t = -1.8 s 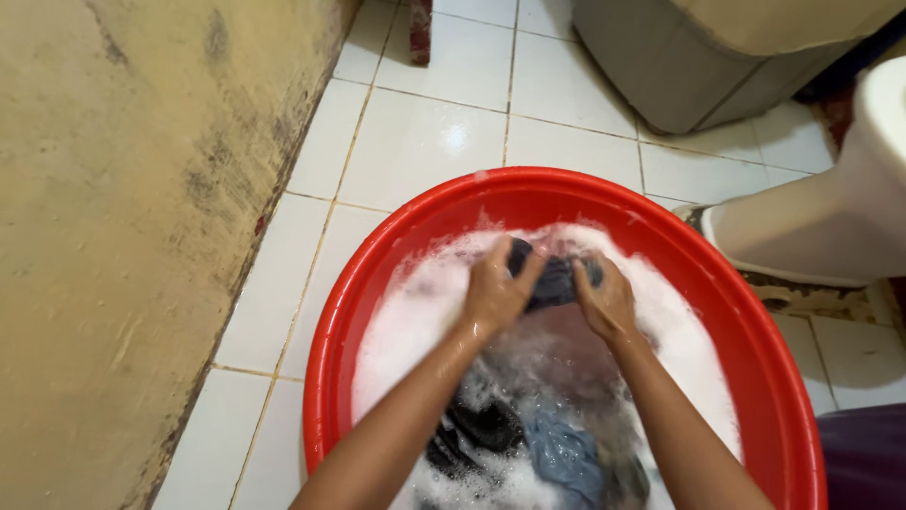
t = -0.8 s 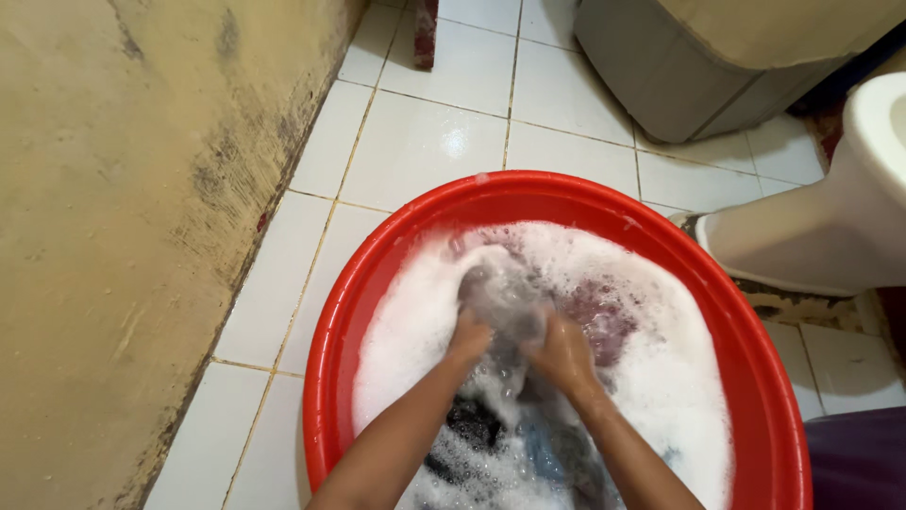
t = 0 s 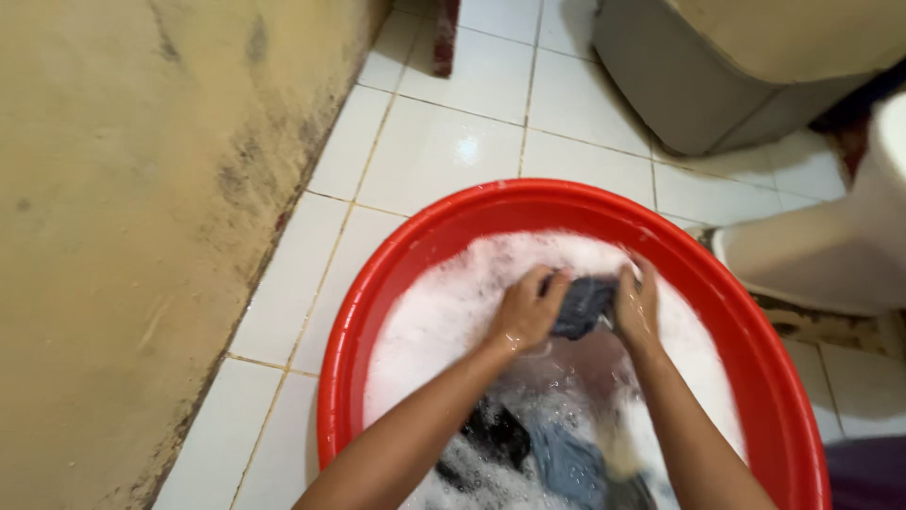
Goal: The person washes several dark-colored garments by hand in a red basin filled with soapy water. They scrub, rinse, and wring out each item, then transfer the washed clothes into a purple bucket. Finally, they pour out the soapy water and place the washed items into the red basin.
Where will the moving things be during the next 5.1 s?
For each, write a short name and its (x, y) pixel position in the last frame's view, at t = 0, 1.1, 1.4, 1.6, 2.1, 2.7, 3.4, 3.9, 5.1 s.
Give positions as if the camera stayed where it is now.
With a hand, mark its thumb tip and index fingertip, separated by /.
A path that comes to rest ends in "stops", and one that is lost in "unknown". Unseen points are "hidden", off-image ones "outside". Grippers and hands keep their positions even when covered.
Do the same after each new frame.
dark gray garment: (582, 305) (500, 292) (549, 306) (537, 315) (543, 324) (631, 332) (627, 279) (652, 405) outside
left hand: (551, 277)/(545, 280) (504, 276)/(528, 277) (527, 278)/(526, 298) (510, 308)/(487, 301) (542, 358)/(538, 311) (624, 365)/(625, 305) (669, 288)/(682, 277) (671, 458)/(670, 448) (595, 405)/(576, 357)
right hand: (617, 261)/(619, 253) (485, 300)/(501, 281) (587, 280)/(582, 288) (560, 334)/(604, 320) (551, 324)/(556, 305) (696, 337)/(656, 305) (654, 247)/(633, 241) (616, 361)/(596, 356) (578, 432)/(571, 416)

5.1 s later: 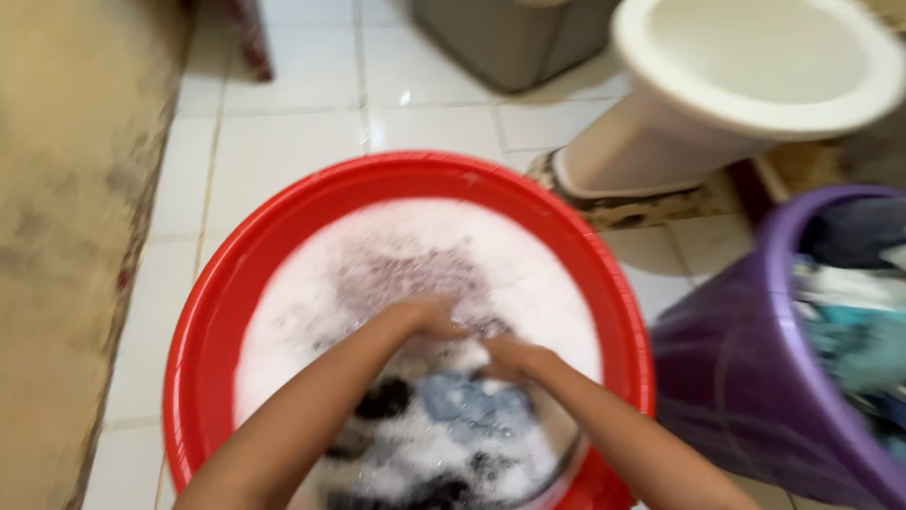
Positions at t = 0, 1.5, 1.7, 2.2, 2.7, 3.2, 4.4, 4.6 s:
light blue shorts with white waistband: (474, 402) (425, 271) (430, 299) (371, 270) (408, 271) (408, 291) (403, 238) (419, 255)
left hand: (476, 343)/(460, 305) (421, 320)/(412, 296) (413, 364)/(410, 342) (384, 270)/(417, 263) (407, 248)/(385, 235) (394, 319)/(371, 300) (414, 241)/(421, 252) (397, 238)/(381, 229)
right hand: (486, 369)/(483, 357) (454, 320)/(454, 311) (461, 322)/(461, 312) (371, 326)/(373, 300) (459, 238)/(460, 238) (469, 332)/(461, 303) (432, 229)/(433, 215) (479, 244)/(487, 226)

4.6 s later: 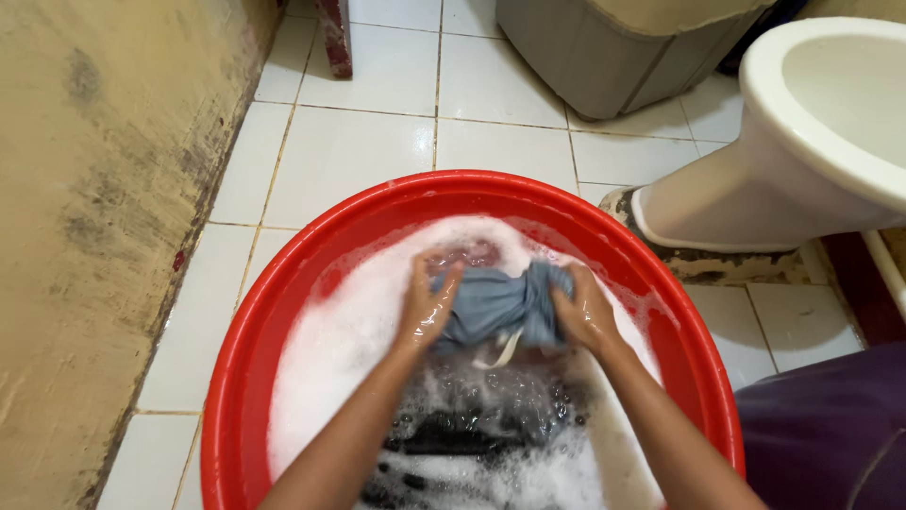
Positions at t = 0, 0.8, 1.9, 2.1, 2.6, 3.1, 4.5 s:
light blue shorts with white waistband: (498, 305) (466, 303) (479, 329) (485, 326) (446, 277) (484, 299) (472, 291)
left hand: (462, 272)/(443, 259) (455, 288)/(472, 283) (461, 363)/(445, 328) (487, 331)/(474, 327) (444, 254)/(479, 259) (454, 288)/(414, 249) (437, 276)/(478, 268)
right hand: (545, 288)/(553, 268) (457, 336)/(464, 298) (500, 387)/(507, 341) (496, 347)/(509, 318) (416, 316)/(432, 278) (522, 304)/(535, 267) (416, 346)/(447, 287)

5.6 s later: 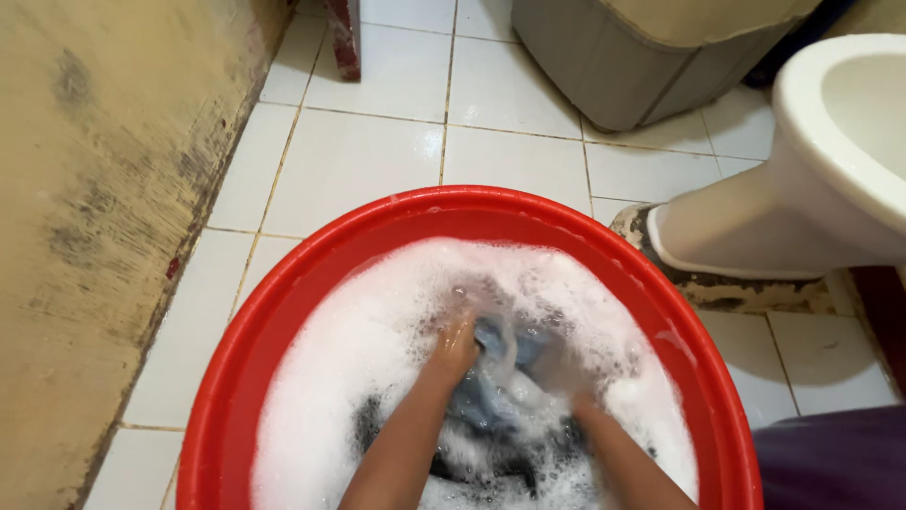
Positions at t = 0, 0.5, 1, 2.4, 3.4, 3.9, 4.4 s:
light blue shorts with white waistband: (503, 368) (479, 344) (537, 370) (536, 324) (563, 385) (545, 240) (532, 359)
left hand: (479, 342)/(468, 306) (443, 353)/(439, 323) (487, 360)/(503, 359) (504, 350)/(477, 376) (561, 389)/(584, 373) (458, 216)/(476, 215) (541, 423)/(536, 404)
right hand: (535, 365)/(540, 351) (509, 360)/(506, 353) (588, 296)/(565, 294) (613, 343)/(611, 342) (504, 350)/(501, 358) (673, 220)/(627, 204) (614, 356)/(622, 328)

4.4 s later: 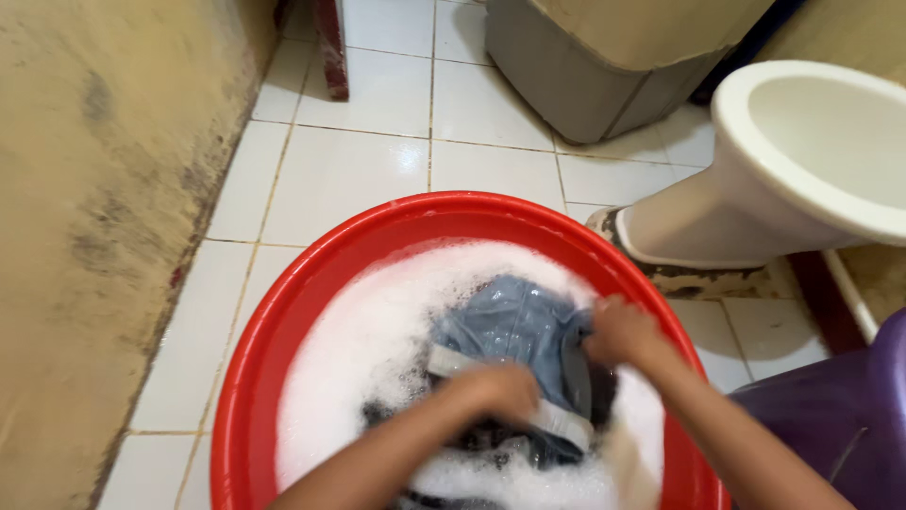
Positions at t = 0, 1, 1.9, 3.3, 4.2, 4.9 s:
light blue shorts with white waistband: (517, 354) (441, 355) (463, 342) (470, 310) (465, 343) (534, 290)
left hand: (530, 408)/(524, 393) (451, 310)/(459, 314) (451, 376)/(457, 338) (438, 271)/(425, 275) (455, 382)/(435, 340) (530, 298)/(510, 272)
right hand: (589, 346)/(595, 322) (415, 396)/(415, 374) (507, 384)/(515, 360) (489, 255)/(501, 254) (501, 396)/(514, 372) (589, 273)/(595, 257)

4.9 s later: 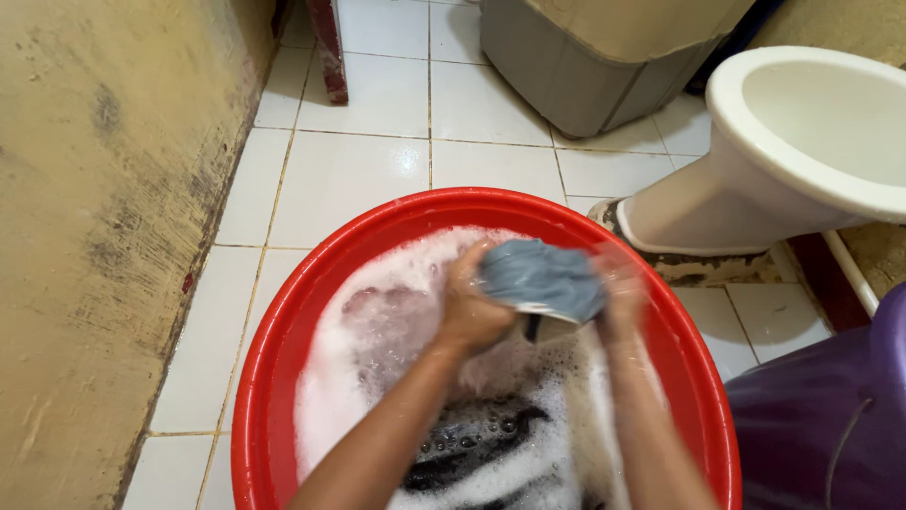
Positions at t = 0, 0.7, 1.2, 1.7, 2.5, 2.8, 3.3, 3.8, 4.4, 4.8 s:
light blue shorts with white waistband: (541, 280) (567, 292) (546, 242) (608, 340) outside outside hidden hidden hidden hidden
black garment: (474, 446) (474, 446) (474, 446) (474, 446) (474, 446) (474, 446) (504, 449) (482, 416) (540, 408) (572, 345)
black garment: hidden hidden hidden hidden hidden hidden (430, 462) (438, 418) (393, 314) (385, 419)
left hand: (536, 287)/(516, 262) (506, 318)/(503, 296) (539, 237)/(559, 202) (660, 408)/(675, 409) outside (570, 357)/(557, 334) (453, 430)/(439, 374) (471, 422)/(474, 385) (358, 266)/(359, 273) (442, 369)/(428, 332)
right hand: (594, 261)/(600, 245) (630, 256)/(594, 242) (608, 211)/(552, 204) (575, 280)/(578, 307) (592, 270)/(557, 285) (489, 462)/(468, 413) (499, 399)/(504, 374) (471, 381)/(472, 353) (552, 402)/(544, 396) (604, 316)/(579, 320)

